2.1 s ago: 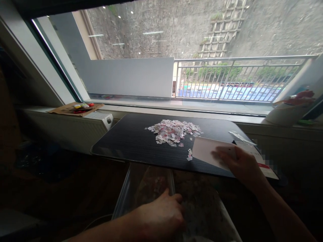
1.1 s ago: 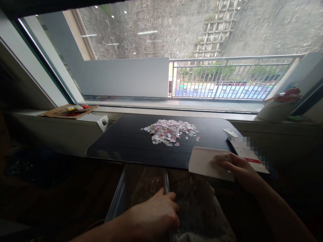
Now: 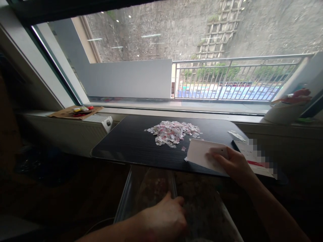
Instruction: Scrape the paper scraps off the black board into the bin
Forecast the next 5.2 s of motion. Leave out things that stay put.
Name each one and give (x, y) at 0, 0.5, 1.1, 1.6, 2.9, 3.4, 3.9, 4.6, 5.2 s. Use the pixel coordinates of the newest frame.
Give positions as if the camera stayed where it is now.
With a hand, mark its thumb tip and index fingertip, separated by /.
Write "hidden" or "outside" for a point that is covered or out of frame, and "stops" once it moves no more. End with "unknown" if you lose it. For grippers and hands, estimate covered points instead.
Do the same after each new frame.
pale pink plastic scraper: (207, 155) (209, 152) (203, 160) (199, 150) (194, 157) (186, 157) (189, 143) (200, 156) (188, 156)
clear plastic double bin: (173, 204) (173, 204) (173, 204) (173, 204) (183, 204) (184, 204) (180, 203) (177, 203) (185, 204)
left hand: (178, 234)/(173, 237) (178, 235)/(174, 239) (178, 236)/(172, 240) (179, 234)/(173, 240) (190, 238)/(186, 239) (193, 240)/(189, 239) (182, 236)/(177, 236) (181, 234)/(177, 236) (193, 238)/(190, 237)
right hand: (210, 151)/(208, 151) (213, 152)/(212, 151) (208, 157)/(206, 156) (204, 147)/(203, 145) (197, 156)/(196, 154) (189, 155)/(189, 153) (193, 144)/(192, 142) (201, 155)/(202, 154) (191, 153)/(191, 151)

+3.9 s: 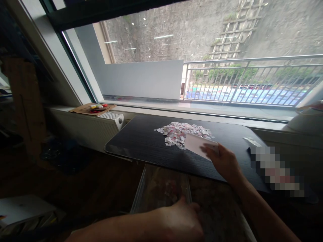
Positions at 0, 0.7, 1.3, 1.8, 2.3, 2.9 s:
pale pink plastic scraper: (201, 147) (212, 161) (199, 160) (195, 164) (197, 170) (227, 153)
clear plastic double bin: (188, 206) (185, 206) (193, 208) (194, 208) (194, 208) (179, 201)
left hand: (190, 241)/(184, 240) (188, 239)/(185, 241) outside unknown
right hand: (205, 148)/(203, 146) (214, 160)/(215, 159) (203, 156)/(202, 155) (200, 160)/(199, 159) (203, 167)/(202, 166) (232, 152)/(231, 152)

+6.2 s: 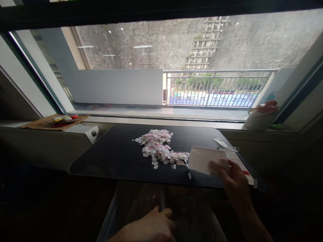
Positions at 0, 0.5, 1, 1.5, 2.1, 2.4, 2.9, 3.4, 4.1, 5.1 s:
pale pink plastic scraper: (208, 161) (197, 161) (203, 161) (206, 163) (211, 158) (209, 162) (209, 169) (210, 178) (196, 164) (192, 170)
clear plastic double bin: (162, 214) (163, 215) (163, 217) (163, 218) (162, 216) (163, 217) (162, 219) (163, 219) (179, 221) (178, 221)
right hand: (213, 161)/(217, 159) (201, 162)/(205, 159) (207, 163)/(211, 159) (211, 164)/(216, 162) (217, 162)/(222, 159) (214, 163)/(218, 160) (218, 172)/(221, 168) (219, 178)/(223, 174) (202, 171)/(204, 169) (199, 175)/(200, 174)

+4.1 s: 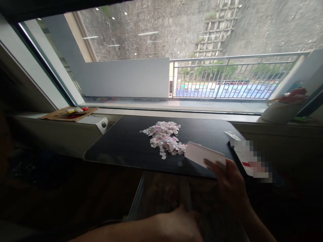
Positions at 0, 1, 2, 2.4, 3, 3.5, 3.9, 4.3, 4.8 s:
pale pink plastic scraper: (205, 157) (202, 162) (206, 156) (206, 158) (197, 160) (195, 159) (202, 157) (210, 159) (211, 153)
right hand: (212, 164)/(214, 162) (209, 167)/(210, 166) (212, 160)/(215, 159) (213, 162)/(215, 161) (207, 163)/(209, 162) (201, 164)/(203, 162) (209, 163)/(211, 160) (216, 162)/(218, 161) (217, 156)/(221, 155)

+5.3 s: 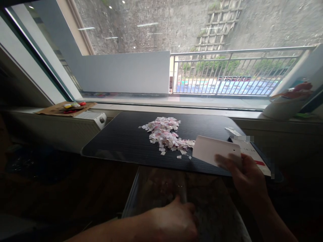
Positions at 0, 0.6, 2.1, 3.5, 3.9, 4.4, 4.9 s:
pale pink plastic scraper: (217, 152) (208, 161) (193, 151) (200, 151) (210, 144) (201, 139) (202, 140)
clear plastic double bin: (183, 203) (185, 203) (176, 199) stops
left hand: outside/(178, 241) outside (180, 240)/(174, 238) (179, 236)/(173, 237) stops
right hand: (222, 155)/(226, 154) (216, 165)/(219, 164) (199, 154)/(201, 150) (211, 154)/(212, 149) (215, 146)/(219, 142) (209, 148)/(207, 145) (193, 158)/(188, 159)

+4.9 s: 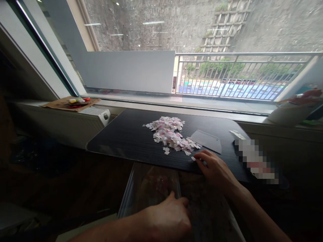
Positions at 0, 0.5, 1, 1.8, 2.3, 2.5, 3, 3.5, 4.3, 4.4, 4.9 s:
pale pink plastic scraper: (206, 141) (206, 141) (206, 140) (219, 166) (220, 172) (222, 177) (208, 172) (196, 180) (206, 164) (204, 162) (198, 161)
clear plastic double bin: (177, 200) (176, 199) (177, 197) (173, 200) (176, 201) (176, 202) (188, 203) (186, 203) (183, 202) stops
left hand: (181, 234)/(175, 236) (183, 233)/(174, 234) (183, 233)/(176, 232) (176, 232)/(173, 235) (180, 231)/(172, 234) (182, 234)/(173, 236) (195, 241)/(189, 238) unknown
right hand: (197, 159)/(191, 159) (205, 144)/(207, 130) (210, 138)/(208, 133) (230, 167)/(221, 164) (234, 173)/(225, 170) (238, 178)/(228, 173) (217, 171)/(210, 166) (209, 180)/(199, 176) (213, 165)/(205, 160) (211, 164)/(203, 159) (207, 162)/(198, 157)

